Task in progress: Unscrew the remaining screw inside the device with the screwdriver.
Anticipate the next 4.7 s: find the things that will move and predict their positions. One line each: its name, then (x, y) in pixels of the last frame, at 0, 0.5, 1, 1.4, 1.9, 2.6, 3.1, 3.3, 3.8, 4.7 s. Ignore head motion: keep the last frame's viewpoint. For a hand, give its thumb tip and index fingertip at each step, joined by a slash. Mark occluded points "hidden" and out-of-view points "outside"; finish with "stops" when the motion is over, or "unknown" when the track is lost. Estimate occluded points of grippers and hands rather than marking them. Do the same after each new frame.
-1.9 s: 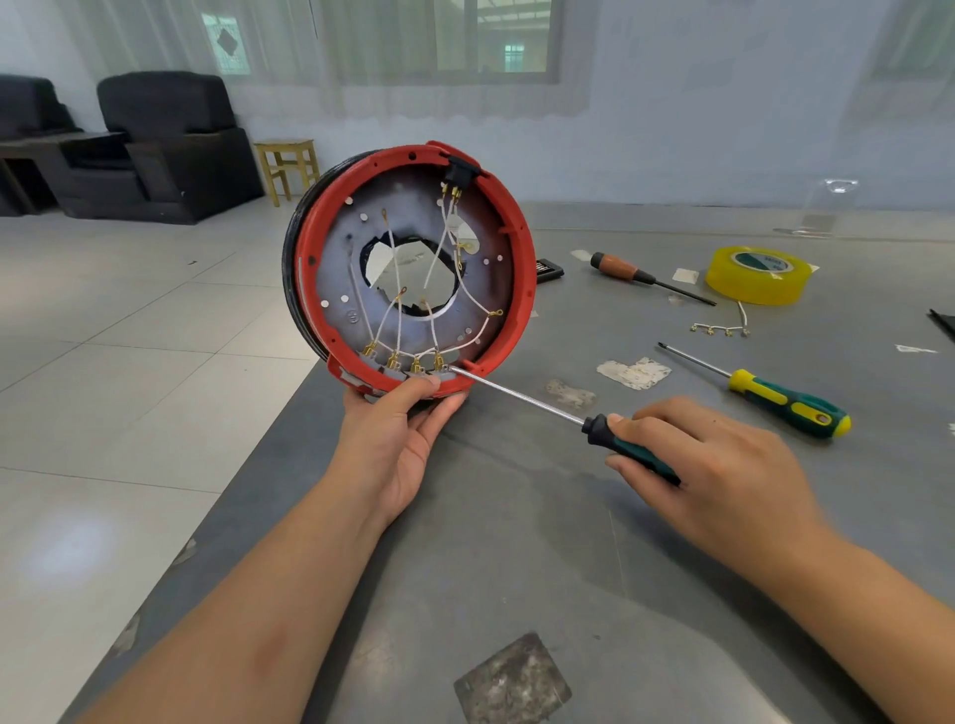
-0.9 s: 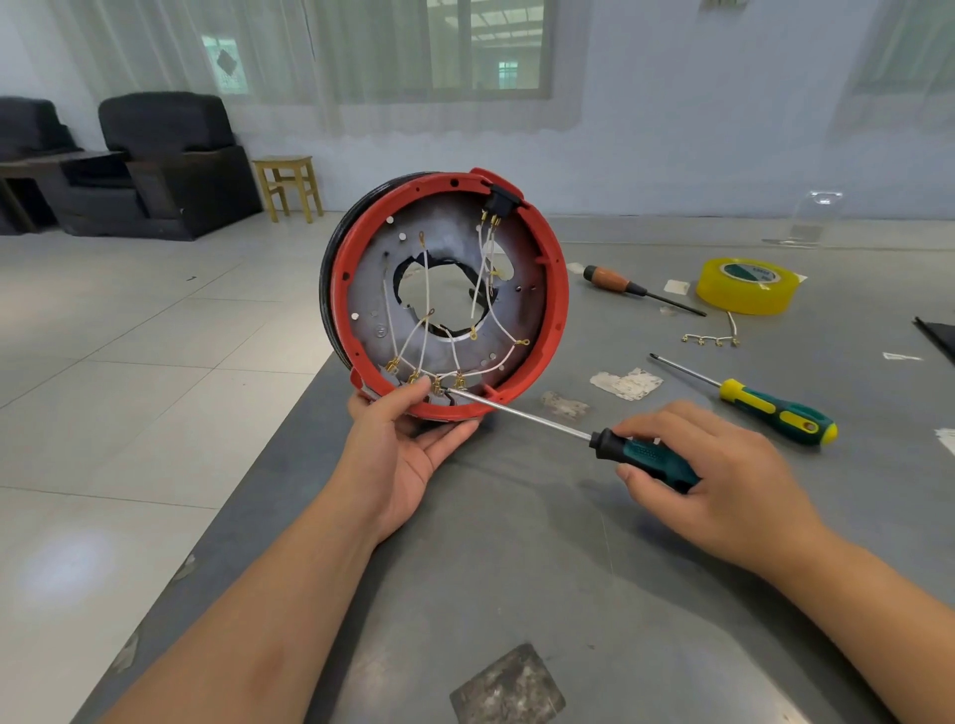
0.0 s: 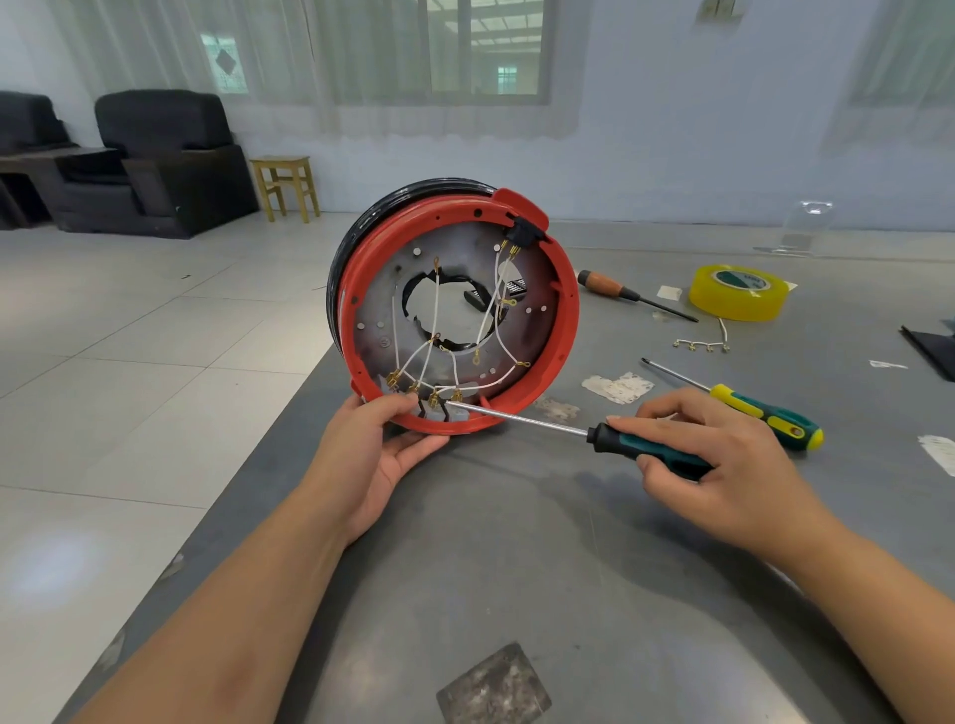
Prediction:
round red and black appliance base: (454, 307) (447, 306) (457, 309) (454, 310) (447, 308) (419, 299) (414, 297) (413, 298) (421, 298) (391, 293)
teal and black handled screwdriver: (597, 436) (593, 401) (596, 379) (594, 379) (589, 390) (581, 401) (578, 404) (583, 402) (581, 396) (557, 414)
left hand: (417, 404)/(414, 390) (418, 405)/(395, 372) (427, 417)/(401, 378) (427, 417)/(401, 378) (422, 416)/(399, 377) (410, 406)/(396, 384) (406, 403)/(392, 385) (406, 405)/(390, 385) (407, 408)/(389, 381) (394, 405)/(389, 388)
right hand: (640, 458)/(611, 417) (658, 412)/(677, 354) (671, 356)/(680, 303) (669, 350)/(680, 309) (654, 375)/(674, 348) (655, 403)/(663, 374) (649, 415)/(656, 386) (661, 400)/(663, 377) (655, 396)/(661, 368) (626, 436)/(622, 407)

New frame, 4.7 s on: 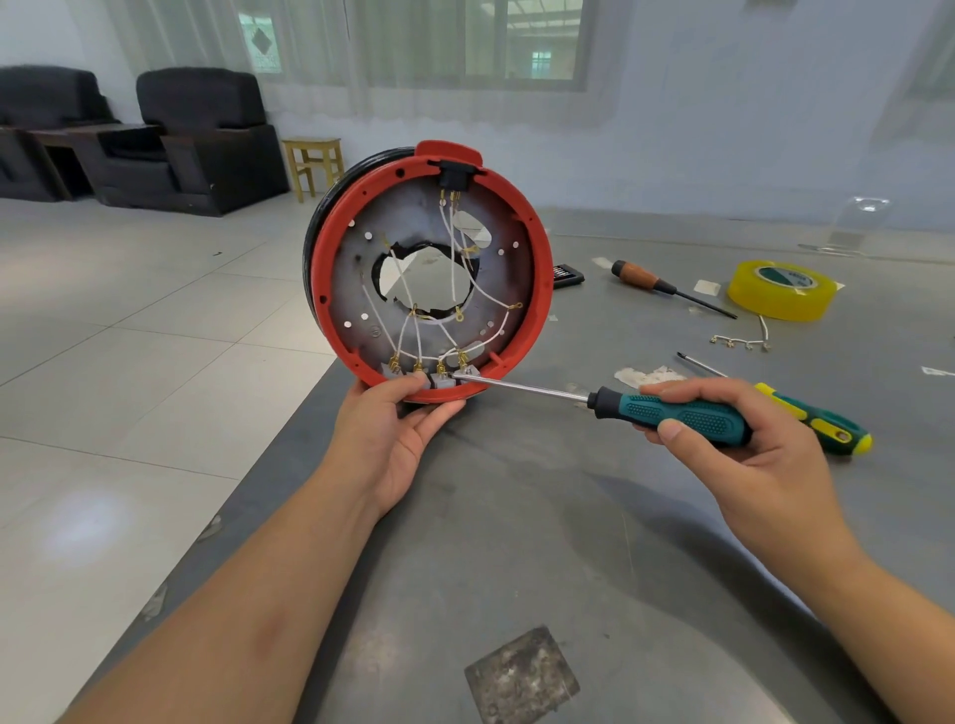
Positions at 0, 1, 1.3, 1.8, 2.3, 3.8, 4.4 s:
round red and black appliance base: (428, 273) (407, 271) (407, 271) (405, 269) (423, 270) (409, 271) (419, 272)
teal and black handled screwdriver: (597, 402) (570, 420) (569, 429) (559, 445) (581, 430) (558, 445) (667, 384)
left hand: (426, 385)/(420, 368) (413, 378)/(402, 363) (413, 378)/(402, 362) (416, 375)/(404, 363) (420, 383)/(413, 363) (417, 377)/(407, 363) (421, 371)/(409, 356)
right hand: (669, 427)/(666, 398) (627, 460)/(624, 411) (630, 478)/(616, 419) (609, 503)/(589, 449) (645, 475)/(614, 431) (607, 494)/(588, 446) (690, 426)/(684, 389)

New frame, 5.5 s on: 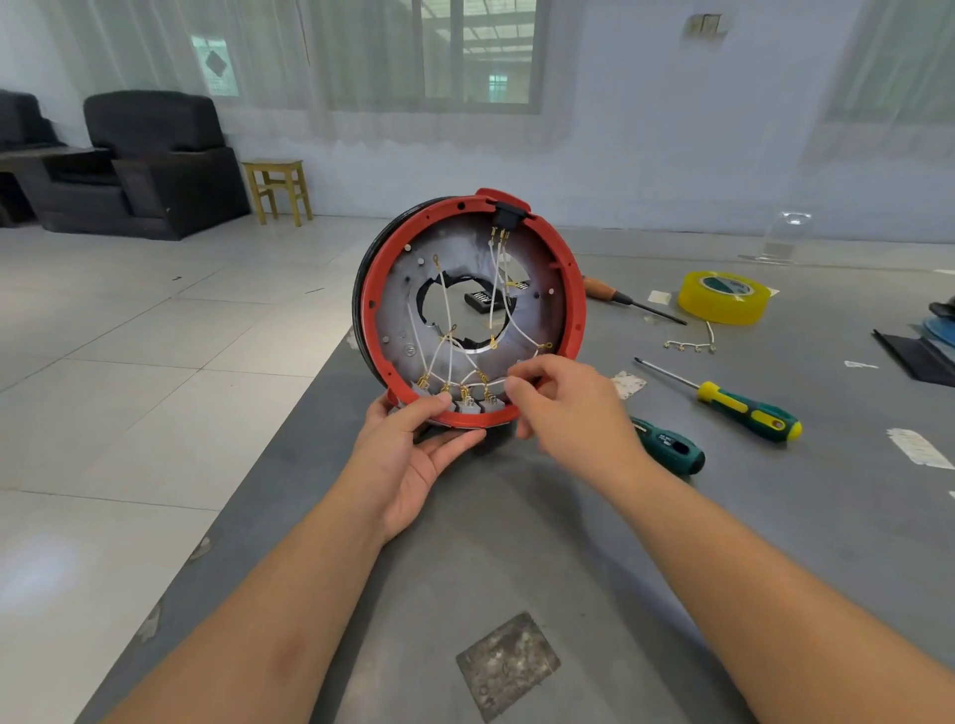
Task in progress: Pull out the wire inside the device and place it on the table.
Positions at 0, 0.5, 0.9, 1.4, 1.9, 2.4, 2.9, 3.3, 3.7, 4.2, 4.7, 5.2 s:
round red and black appliance base: (469, 311) (465, 311) (455, 309) (482, 316) (456, 378) (454, 399) (456, 401) (456, 401) (456, 401) (456, 401) (447, 395) (443, 405)
bent white wire with brass terminals: (472, 361) (467, 357) (491, 370) (515, 371) (519, 360) (536, 351) (509, 371) (511, 373) (509, 374) (509, 369) (660, 321) (643, 316)
left hand: (452, 402)/(433, 384) (451, 398)/(429, 380) (441, 381)/(424, 378) (442, 357)/(432, 391) (429, 392)/(350, 331) (483, 395)/(487, 383) (492, 398)/(491, 408) (476, 386)/(488, 392) (481, 387)/(488, 395) (480, 381)/(491, 392) (576, 384)/(559, 351) (553, 407)/(549, 355)
right hand: (511, 379)/(506, 381) (474, 368)/(468, 377) (505, 370)/(498, 373) (535, 370)/(525, 372) (531, 372)/(527, 386) (538, 359)/(531, 368) (515, 382)/(509, 390) (508, 389)/(502, 406) (515, 388)/(511, 399) (511, 390)/(510, 397) (661, 339)/(659, 348) (653, 326)/(665, 328)

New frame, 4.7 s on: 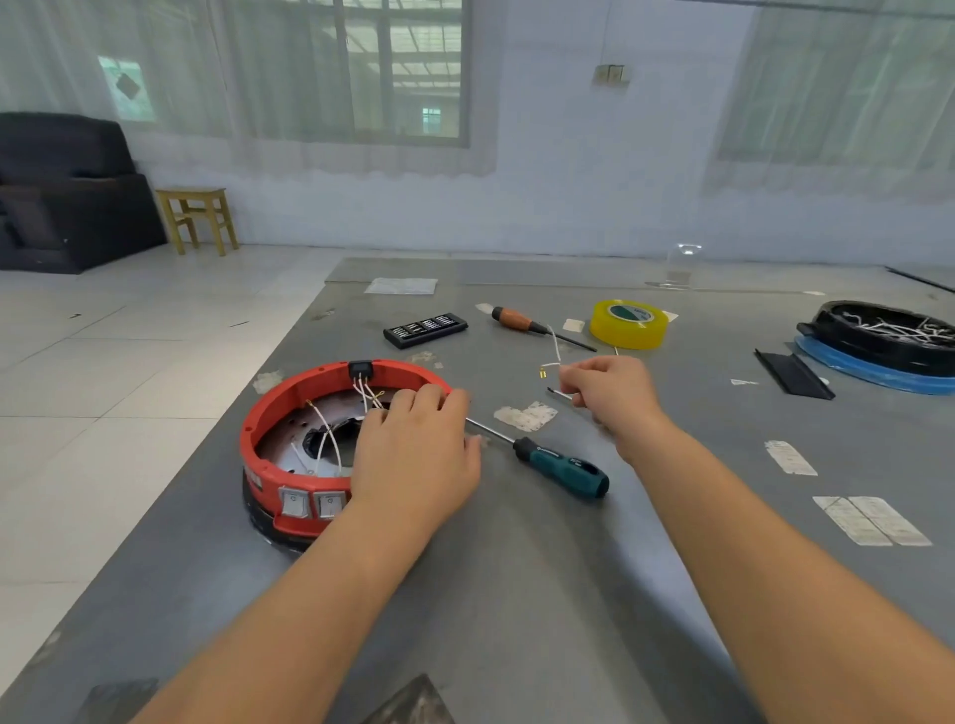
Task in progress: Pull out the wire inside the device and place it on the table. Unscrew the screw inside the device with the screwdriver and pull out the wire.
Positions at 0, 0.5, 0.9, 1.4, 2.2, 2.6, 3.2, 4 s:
round red and black appliance base: (346, 445) (346, 454) (346, 452) (345, 453) (349, 450) (349, 447) (350, 377) (360, 354)
left hand: (477, 423)/(462, 390) (461, 447)/(456, 394) (460, 440)/(456, 387) (463, 437)/(456, 387) (375, 393)/(391, 377) (294, 441)/(266, 445) (303, 440)/(230, 393) (346, 459)/(330, 422)
right hand: (562, 372)/(560, 381) (565, 355)/(576, 356) (571, 348)/(575, 347) (545, 364)/(568, 365) (429, 425)/(440, 413) (424, 429)/(419, 447) (424, 428)/(453, 375) (445, 418)/(474, 362)

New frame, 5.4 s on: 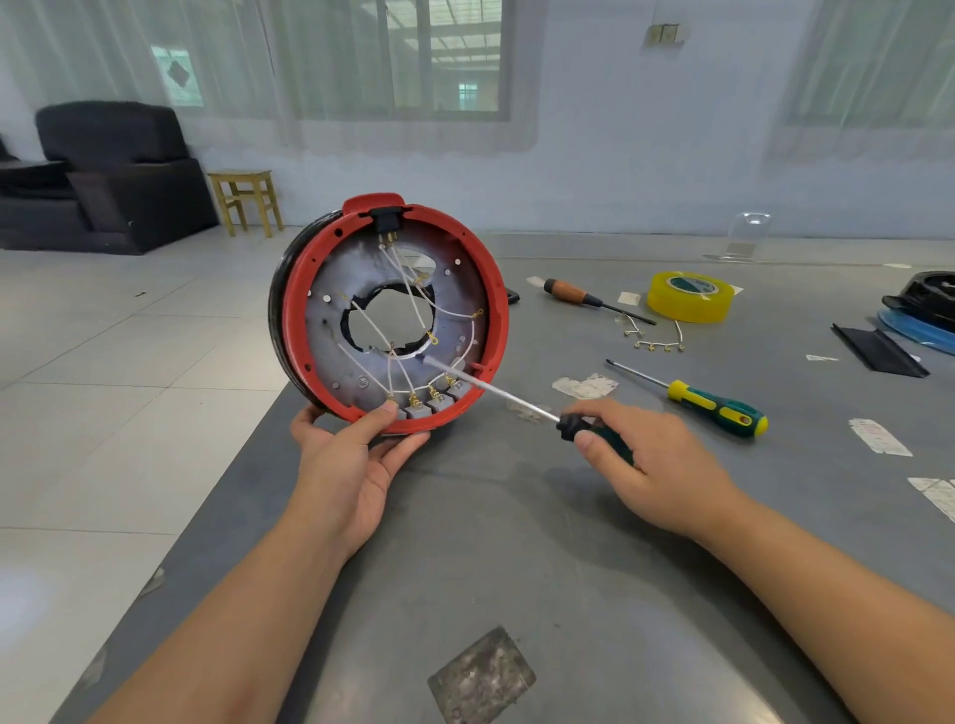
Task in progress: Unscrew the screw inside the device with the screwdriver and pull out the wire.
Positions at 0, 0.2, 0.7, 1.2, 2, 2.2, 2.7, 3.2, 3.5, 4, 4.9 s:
round red and black appliance base: (391, 315) (392, 313) (429, 314) (432, 316) (393, 311) (381, 312) (382, 313) (384, 312) (387, 313) (419, 317) (430, 309)
teal and black handled screwdriver: (566, 424) (573, 428) (579, 433) (578, 434) (556, 450) (548, 454) (548, 456) (558, 444) (629, 380) (626, 409) (621, 428)
straight white wire with brass terminals: (382, 336) (382, 336) (382, 336) (382, 336) (382, 336) (382, 336) (382, 336) (382, 336) (382, 336) (382, 336) (379, 398)
left hand: (398, 408)/(344, 391) (396, 407)/(343, 388) (406, 413)/(353, 368) (407, 418)/(358, 375) (391, 408)/(341, 383) (387, 407)/(342, 386) (387, 406)/(340, 389) (389, 401)/(338, 390) (390, 401)/(337, 389) (408, 398)/(354, 384) (423, 433)/(360, 392)
right hand: (582, 433)/(565, 417) (585, 435)/(574, 419) (595, 424)/(578, 425) (586, 422)/(580, 440) (569, 445)/(554, 445) (563, 446)/(551, 454) (563, 451)/(548, 462) (573, 441)/(554, 442) (637, 388)/(630, 383) (627, 403)/(639, 413) (364, 389)/(370, 379)

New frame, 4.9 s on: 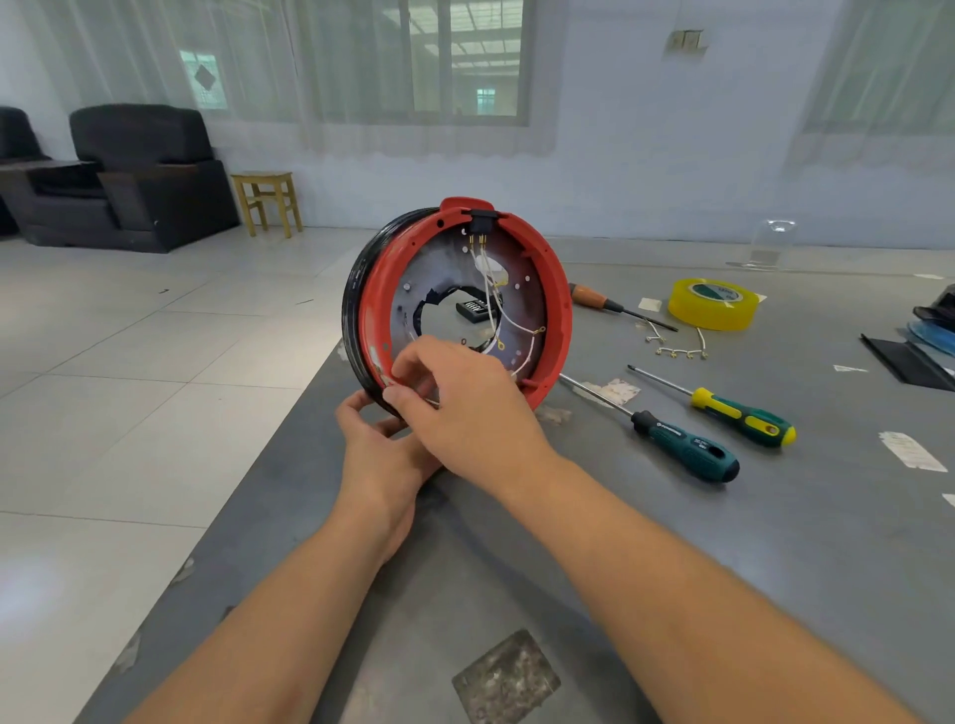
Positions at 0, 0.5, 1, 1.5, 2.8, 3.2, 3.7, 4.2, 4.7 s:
round red and black appliance base: (457, 311) (445, 318) (446, 331) (465, 370) (463, 405) stops
straight white wire with brass terminals: (422, 396) (533, 272) (541, 376) (531, 404) (540, 389) (505, 389) (478, 373) (471, 422) (466, 427)
left hand: (447, 434)/(385, 391) (451, 401)/(386, 385) (428, 383)/(385, 394) (417, 386)/(388, 388) (530, 448)/(522, 430) (527, 446)/(521, 451) (512, 425)/(509, 442) (464, 405)/(454, 415) (457, 404)/(439, 424)
right hand: (393, 388)/(398, 378) (536, 256)/(535, 252) (514, 411)/(526, 368) (506, 431)/(520, 399) (526, 358)/(509, 346) (538, 357)/(516, 346) (515, 442)/(514, 449) (536, 444)/(535, 451) (519, 454)/(522, 448)

